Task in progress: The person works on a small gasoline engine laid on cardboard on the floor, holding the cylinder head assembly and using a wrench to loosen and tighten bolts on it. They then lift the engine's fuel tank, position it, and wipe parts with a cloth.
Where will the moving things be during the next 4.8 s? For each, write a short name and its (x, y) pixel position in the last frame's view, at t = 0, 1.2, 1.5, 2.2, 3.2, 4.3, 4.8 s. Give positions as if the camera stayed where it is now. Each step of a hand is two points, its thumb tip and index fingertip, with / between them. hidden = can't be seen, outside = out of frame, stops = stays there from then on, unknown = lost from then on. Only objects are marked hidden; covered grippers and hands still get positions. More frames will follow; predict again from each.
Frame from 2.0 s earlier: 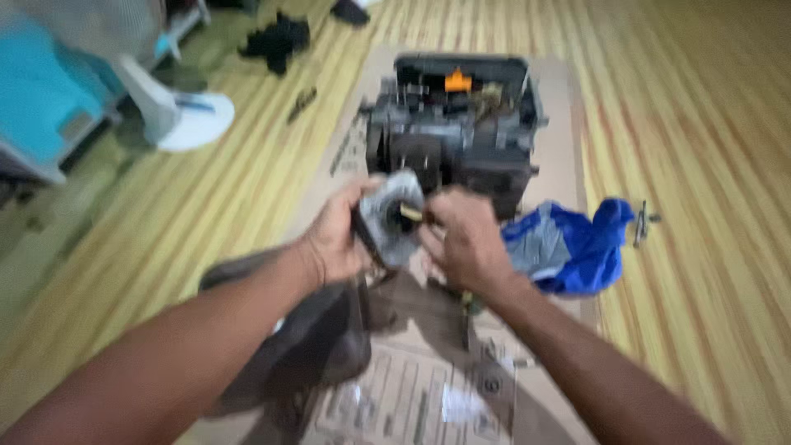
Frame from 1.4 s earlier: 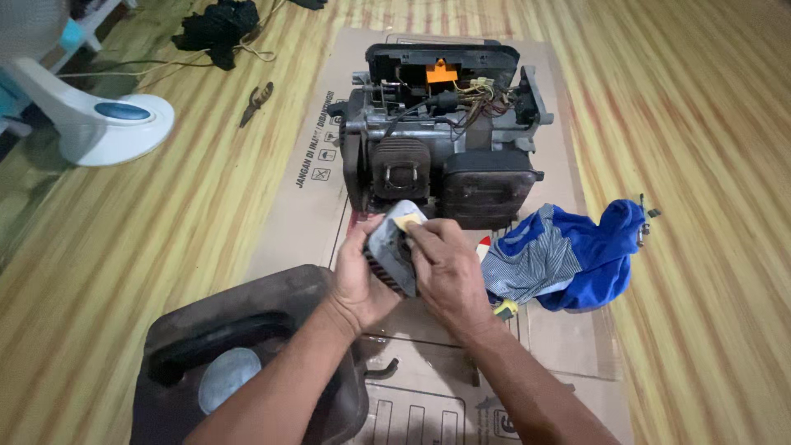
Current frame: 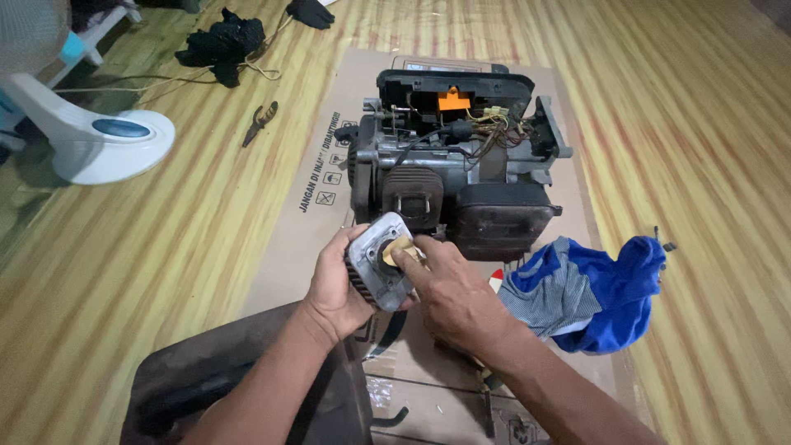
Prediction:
finned cylinder head with spark plug: (377, 262) (385, 262) (381, 252) (389, 253) (393, 250) (383, 262) (381, 267)
yellow sandpaper strip: (397, 251) (397, 242) (389, 244) (399, 256) (405, 238) (412, 210) (420, 202)
left hand: (358, 225)/(399, 232) (366, 230)/(394, 236) (363, 228)/(386, 229) (372, 225)/(398, 230) (371, 221)/(395, 224) (366, 234)/(389, 241) (362, 238)/(385, 242)
right hand: (414, 295)/(398, 247) (416, 295)/(403, 246) (393, 272)/(385, 250) (417, 278)/(400, 255) (414, 270)/(403, 242) (417, 237)/(411, 213) (417, 229)/(414, 201)

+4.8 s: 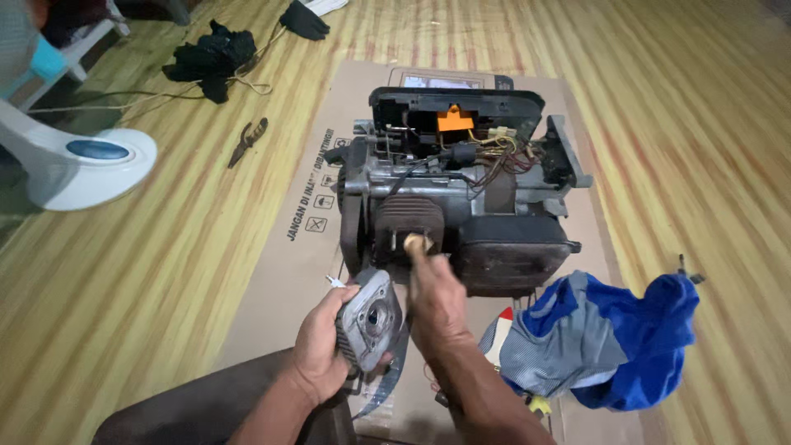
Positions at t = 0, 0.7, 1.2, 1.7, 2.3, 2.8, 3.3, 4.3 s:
finned cylinder head with spark plug: (370, 320) (379, 305) (401, 273) (413, 259) stops
yellow sandpaper strip: (415, 244) (406, 348) (422, 362) stops
left hand: (348, 287)/(375, 290) (367, 279)/(383, 283) (403, 276)/(379, 250) (432, 264)/(382, 248) (423, 259)/(381, 234) (402, 268)/(392, 238) (397, 267)/(391, 240) (393, 265)/(369, 239)
right hand: (412, 270)/(408, 238) (395, 359)/(402, 289) (422, 312)/(413, 285) (429, 273)/(425, 249) (433, 258)/(424, 245) (442, 251)/(423, 245) (444, 259)/(428, 244) (437, 261)/(426, 246)

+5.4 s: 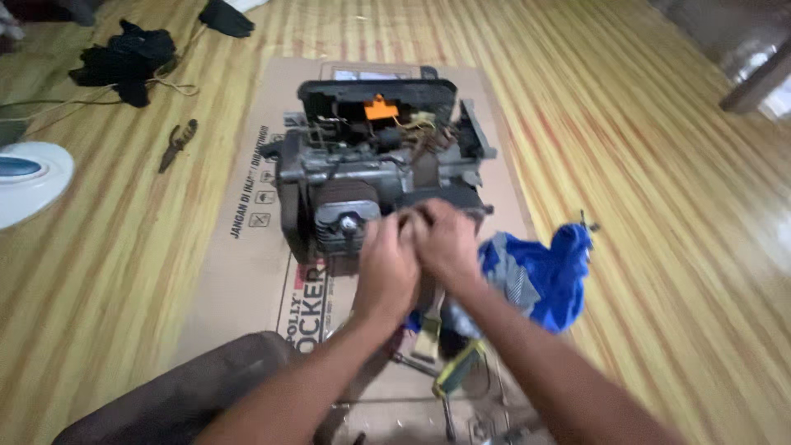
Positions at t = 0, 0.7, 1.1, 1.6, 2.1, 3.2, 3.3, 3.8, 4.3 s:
long steel bolt: hidden hidden hidden hidden hidden (357, 294) (361, 314) (356, 296) (361, 283)
long steel bolt: hidden hidden hidden hidden hidden (374, 359) (374, 371) (370, 381) (370, 381)
left hand: (408, 225)/(404, 216) (623, 213)/(616, 214) (584, 241)/(576, 243) (569, 253)/(564, 250) (575, 279)/(572, 282) (372, 315)/(371, 310) (368, 335)/(374, 332) (353, 319)/(362, 314) (364, 285)/(371, 293)
right hand: (411, 212)/(414, 208) (623, 219)/(617, 216) (579, 242)/(574, 238) (567, 263)/(565, 259) (579, 277)/(573, 273) (380, 294)/(375, 283) (376, 309)/(370, 301) (374, 284)/(370, 279) (375, 290)/(369, 288)

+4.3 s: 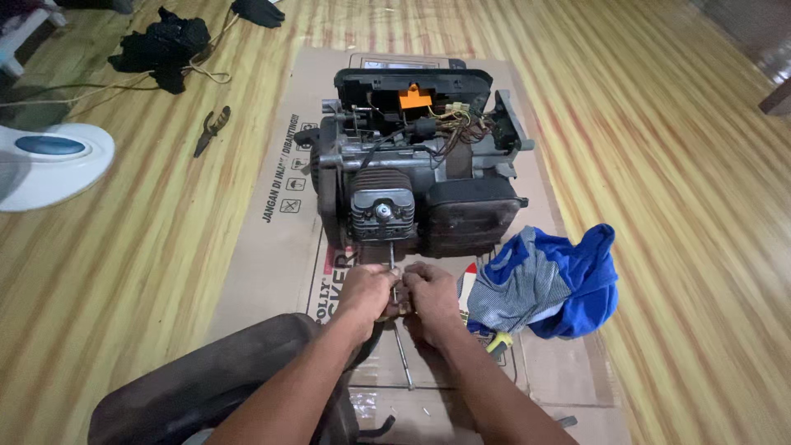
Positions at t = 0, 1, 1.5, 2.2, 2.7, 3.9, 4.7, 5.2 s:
long steel bolt: (393, 267) (395, 257) (399, 254) (396, 242) (394, 242) hidden hidden hidden
left hand: (397, 269)/(403, 278) (400, 251)/(400, 260) (403, 254)/(406, 267) (379, 240)/(391, 248) (377, 245)/(388, 245) (376, 247)/(393, 252) (379, 256)/(388, 261) (376, 209)/(383, 216)
right hand: (406, 276)/(399, 274) (392, 290)/(402, 276) (396, 282)/(405, 279) (395, 239)/(402, 255) (392, 241)/(401, 248) (399, 237)/(391, 244) stops

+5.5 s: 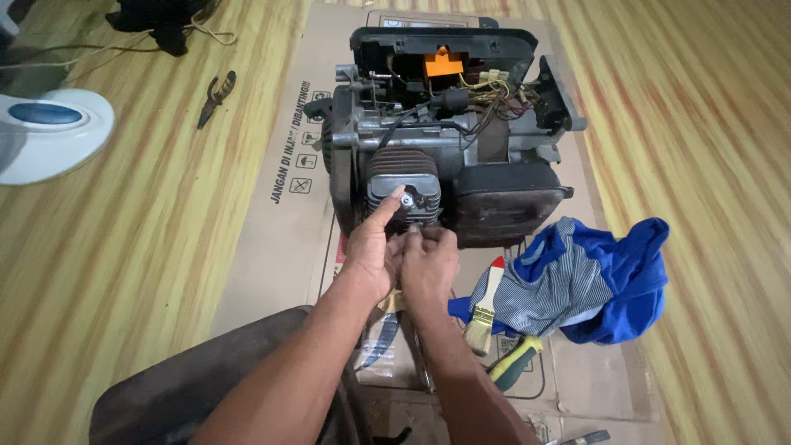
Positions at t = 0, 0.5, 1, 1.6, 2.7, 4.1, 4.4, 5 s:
long steel bolt: (423, 366) (423, 366) (423, 366) hidden (392, 263) (384, 232) hidden hidden
left hand: (396, 196)/(406, 204) (394, 201)/(406, 212) (387, 227)/(407, 253) (408, 267)/(412, 286) (398, 228)/(404, 243) (375, 230)/(381, 246) (387, 228)/(394, 242) (395, 225)/(396, 246)
right hand: (416, 229)/(420, 235) (417, 225)/(421, 232) (426, 283)/(429, 291) (411, 290)/(419, 290) (388, 282)/(386, 271) (388, 229)/(378, 242) (437, 292)/(439, 289) (431, 264)/(436, 259)

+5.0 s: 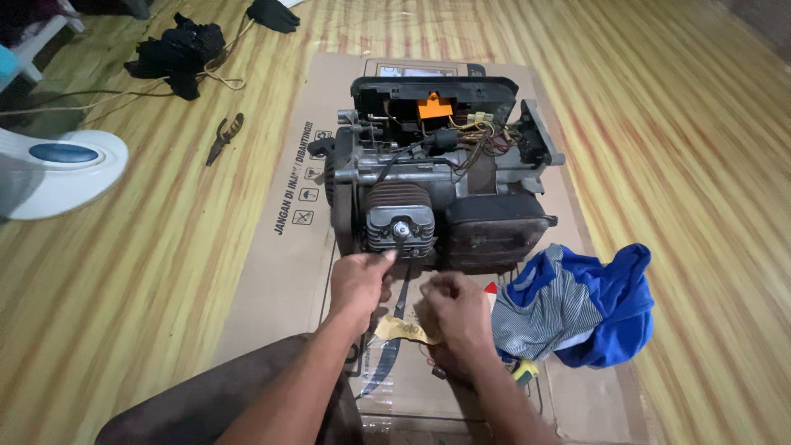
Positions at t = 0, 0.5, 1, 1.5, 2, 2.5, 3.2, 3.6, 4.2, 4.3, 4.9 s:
left hand: (392, 252)/(393, 272) (389, 254)/(400, 264) (403, 261)/(412, 271) (394, 252)/(409, 250) (398, 252)/(410, 264) (393, 253)/(407, 269) (394, 258)/(403, 270) (391, 255)/(402, 274) (393, 253)/(404, 267) (395, 256)/(403, 270) (390, 310)/(393, 303)
right hand: (427, 289)/(432, 285) (418, 243)/(423, 236) (421, 240)/(428, 231) (417, 242)/(423, 237) (417, 241)/(423, 236) (416, 236)/(419, 251) (419, 235)/(422, 252) (418, 235)/(422, 250) (423, 230)/(420, 251) (430, 237)/(421, 261) (407, 309)/(404, 304)

